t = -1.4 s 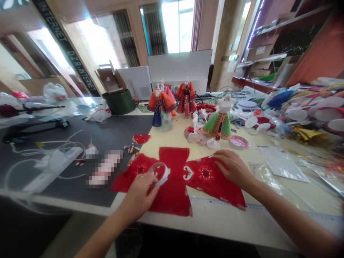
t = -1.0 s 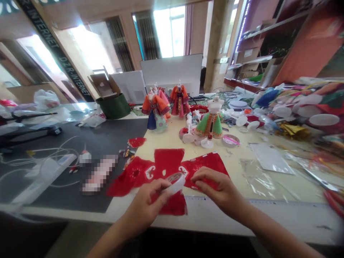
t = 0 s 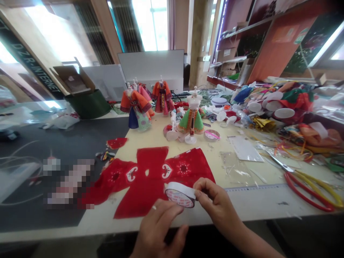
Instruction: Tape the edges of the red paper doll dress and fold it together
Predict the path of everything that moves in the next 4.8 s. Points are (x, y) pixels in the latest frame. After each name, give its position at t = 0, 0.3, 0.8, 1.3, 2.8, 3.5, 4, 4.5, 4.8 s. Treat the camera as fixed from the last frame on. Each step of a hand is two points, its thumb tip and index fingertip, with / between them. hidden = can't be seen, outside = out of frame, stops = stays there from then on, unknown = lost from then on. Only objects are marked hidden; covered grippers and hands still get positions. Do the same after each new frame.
white tape roll: (180, 194) (177, 191) (176, 195) (170, 181) (151, 161) (163, 162) (160, 165) stops
red and yellow handled scissors: (299, 178) (299, 178) (299, 178) (299, 178) (297, 177) (325, 182) (213, 216) (204, 216) (204, 215)
left hand: (178, 217)/(182, 203) (188, 202)/(185, 181) (185, 199)/(186, 186) (180, 187)/(183, 184) (156, 174)/(154, 169) (168, 173)/(165, 166) (166, 174)/(163, 170) (168, 176)/(165, 172) (169, 176)/(166, 172)
right hand: (195, 191)/(197, 197) (192, 196)/(195, 202) (194, 193)/(195, 200) (190, 193)/(192, 199) (306, 183)/(302, 178) (320, 180)/(292, 171) (225, 251)/(211, 202) (209, 254)/(201, 203) (210, 249)/(200, 203)

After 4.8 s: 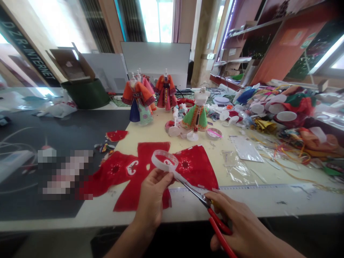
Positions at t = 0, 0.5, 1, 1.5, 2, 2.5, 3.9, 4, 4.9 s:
white tape roll: (164, 161) (165, 160) (166, 160) (166, 160) (166, 160) (165, 159) (158, 157) (159, 157) (163, 161)
right hand: (212, 243)/(203, 198) (214, 235)/(203, 200) (213, 232)/(204, 202) (212, 229)/(204, 202) (210, 226)/(204, 202) (211, 223)/(204, 201) (223, 255)/(206, 202) (222, 256)/(207, 202) outside/(206, 199)

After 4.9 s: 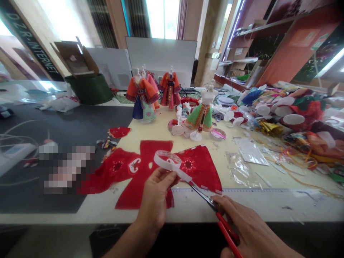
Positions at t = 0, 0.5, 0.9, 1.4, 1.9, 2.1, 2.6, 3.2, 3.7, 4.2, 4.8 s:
right hand: outside/(210, 200) outside/(208, 200) outside/(209, 200) outside/(210, 201) (215, 257)/(209, 201) (217, 248)/(210, 203) (218, 240)/(211, 205) (219, 233)/(212, 207) (217, 232)/(211, 207) (214, 234)/(211, 206) (213, 237)/(212, 208)

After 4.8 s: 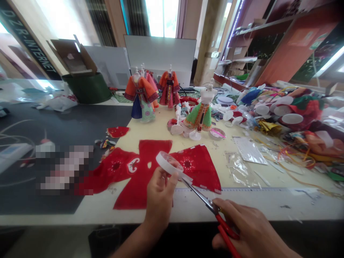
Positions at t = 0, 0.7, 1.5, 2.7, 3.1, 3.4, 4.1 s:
white tape roll: (169, 164) (164, 178) (156, 176) (173, 192) (178, 193) (177, 193) (181, 196)
red and yellow handled scissors: (217, 214) (224, 221) hidden (210, 224) (211, 221) stops
left hand: (178, 170)/(175, 163) (184, 179)/(179, 169) (175, 166)/(167, 161) (189, 178)/(177, 170) (194, 180)/(182, 172) (192, 179)/(179, 170) (195, 179)/(183, 174)
right hand: (213, 237)/(212, 208) (218, 242)/(217, 207) unknown

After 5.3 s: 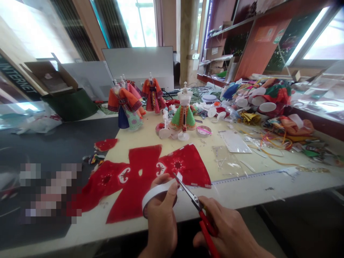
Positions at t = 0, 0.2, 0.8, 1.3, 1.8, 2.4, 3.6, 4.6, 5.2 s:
white tape roll: (159, 197) (147, 193) (114, 183) (119, 176) (119, 179) stops
red and yellow handled scissors: (202, 212) (207, 203) (206, 200) (199, 206) (199, 214) (202, 217) (284, 170) hidden (273, 160)
small cut piece of white tape: (180, 176) (187, 169) (186, 169) (174, 181) (168, 197) (171, 202) (162, 164) (161, 162) (164, 154)
left hand: (177, 181)/(167, 176) (165, 180)/(162, 176) (138, 184)/(141, 179) (122, 185)/(126, 174) (168, 199)/(172, 204) (174, 204)/(173, 208) (165, 168)/(163, 169) (163, 165)/(162, 169) (160, 167)/(161, 168)
right hand: (193, 233)/(197, 200) (202, 221)/(205, 191) (204, 215)/(203, 189) (199, 220)/(196, 196) (201, 224)/(192, 207) (207, 226)/(195, 210) (280, 169)/(285, 162) (225, 155)/(221, 148) (162, 162)/(161, 163)

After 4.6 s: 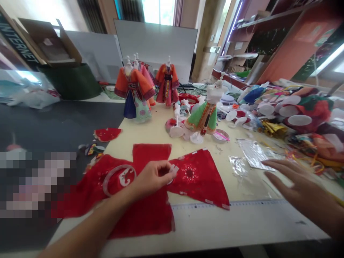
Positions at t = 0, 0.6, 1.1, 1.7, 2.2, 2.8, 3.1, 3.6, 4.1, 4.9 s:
small cut piece of white tape: (174, 169) (178, 159) (182, 152) (188, 151) (183, 153) (180, 156) stops
left hand: (177, 174)/(175, 179) (171, 174)/(172, 176) (170, 167)/(171, 166) (178, 176)/(177, 173) (181, 174)/(177, 171) (181, 174)/(177, 171) (182, 173)/(177, 170) (182, 173)/(178, 170) (187, 177)/(181, 168) (188, 180)/(181, 166)
right hand: (256, 174)/(250, 164) (176, 170)/(174, 171) (187, 153)/(186, 156) (193, 147)/(194, 150) (187, 152)/(186, 155) (184, 156)/(184, 159) (185, 158)/(183, 160) (185, 158)/(182, 160) (186, 158)/(182, 161) (191, 155)/(184, 154)

